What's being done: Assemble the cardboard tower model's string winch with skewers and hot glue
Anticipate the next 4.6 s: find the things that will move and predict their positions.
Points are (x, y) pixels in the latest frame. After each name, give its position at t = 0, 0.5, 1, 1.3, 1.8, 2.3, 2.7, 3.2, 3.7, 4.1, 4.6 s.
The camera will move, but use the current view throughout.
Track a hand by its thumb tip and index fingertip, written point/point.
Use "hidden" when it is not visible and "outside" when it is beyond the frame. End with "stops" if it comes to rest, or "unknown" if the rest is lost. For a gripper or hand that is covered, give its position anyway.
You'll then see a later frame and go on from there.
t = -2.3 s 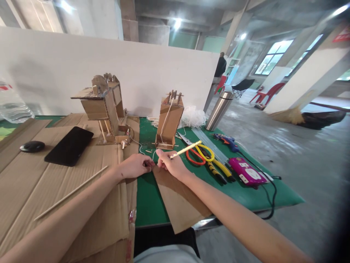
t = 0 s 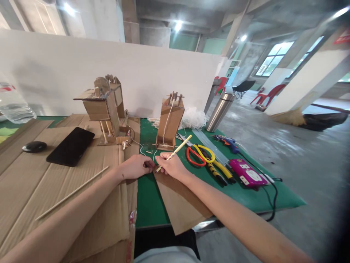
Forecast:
right hand: (156, 158)/(161, 166) (157, 158)/(164, 166) (159, 158)/(167, 165) (158, 157)/(166, 166) (156, 158)/(162, 167) (155, 157)/(162, 166) (155, 157)/(162, 166) (156, 155)/(161, 164) (157, 154)/(163, 164) (159, 154)/(165, 163) (161, 152)/(167, 162)

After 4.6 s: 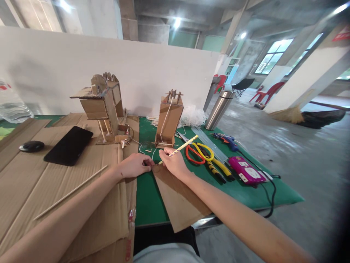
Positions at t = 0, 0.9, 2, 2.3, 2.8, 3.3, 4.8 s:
yellow patterned pencil: (178, 150) (177, 148) (176, 150) (179, 138) (201, 173) stops
notched cardboard sheet: (180, 198) (180, 198) (180, 198) (181, 195) (184, 193) (184, 195) (148, 166)
left hand: (151, 168)/(153, 167) (151, 168)/(153, 167) (151, 168)/(154, 167) (150, 168)/(154, 167) (152, 167)/(154, 167) (155, 174)/(154, 169) (143, 141)/(152, 130)
right hand: (160, 151)/(166, 161) (161, 152)/(170, 159) (158, 153)/(165, 163) (169, 143)/(173, 154) (207, 178)/(209, 180) (192, 174)/(193, 174) (195, 153)/(198, 152)

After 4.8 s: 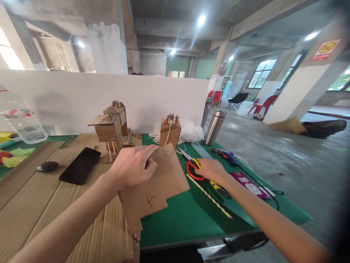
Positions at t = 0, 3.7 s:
notched cardboard sheet: (153, 184) (137, 238)
red and yellow scissors: (190, 161) (217, 232)
left hand: (148, 161)/(156, 150) (138, 203)/(158, 192)
right hand: (197, 169)/(200, 168) (235, 261)/(234, 253)

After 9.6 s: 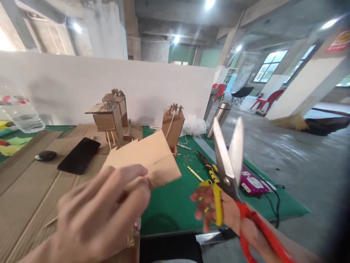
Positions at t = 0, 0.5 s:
red and yellow scissors: (232, 188) (195, 175)
right hand: (229, 209)/(203, 200) (171, 182)/(173, 178)

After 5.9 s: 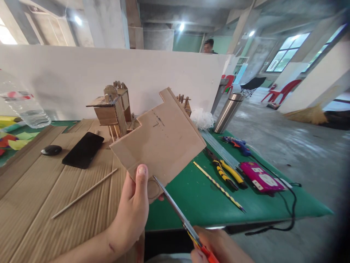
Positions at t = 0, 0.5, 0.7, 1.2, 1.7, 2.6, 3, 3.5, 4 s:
notched cardboard sheet: (157, 142) (155, 141) (150, 139) (133, 157) (131, 148) (118, 194) (109, 168) stops
red and yellow scissors: hidden (191, 222) (199, 207) (190, 178) (185, 168) (185, 167) (185, 168) (188, 160) (180, 164)

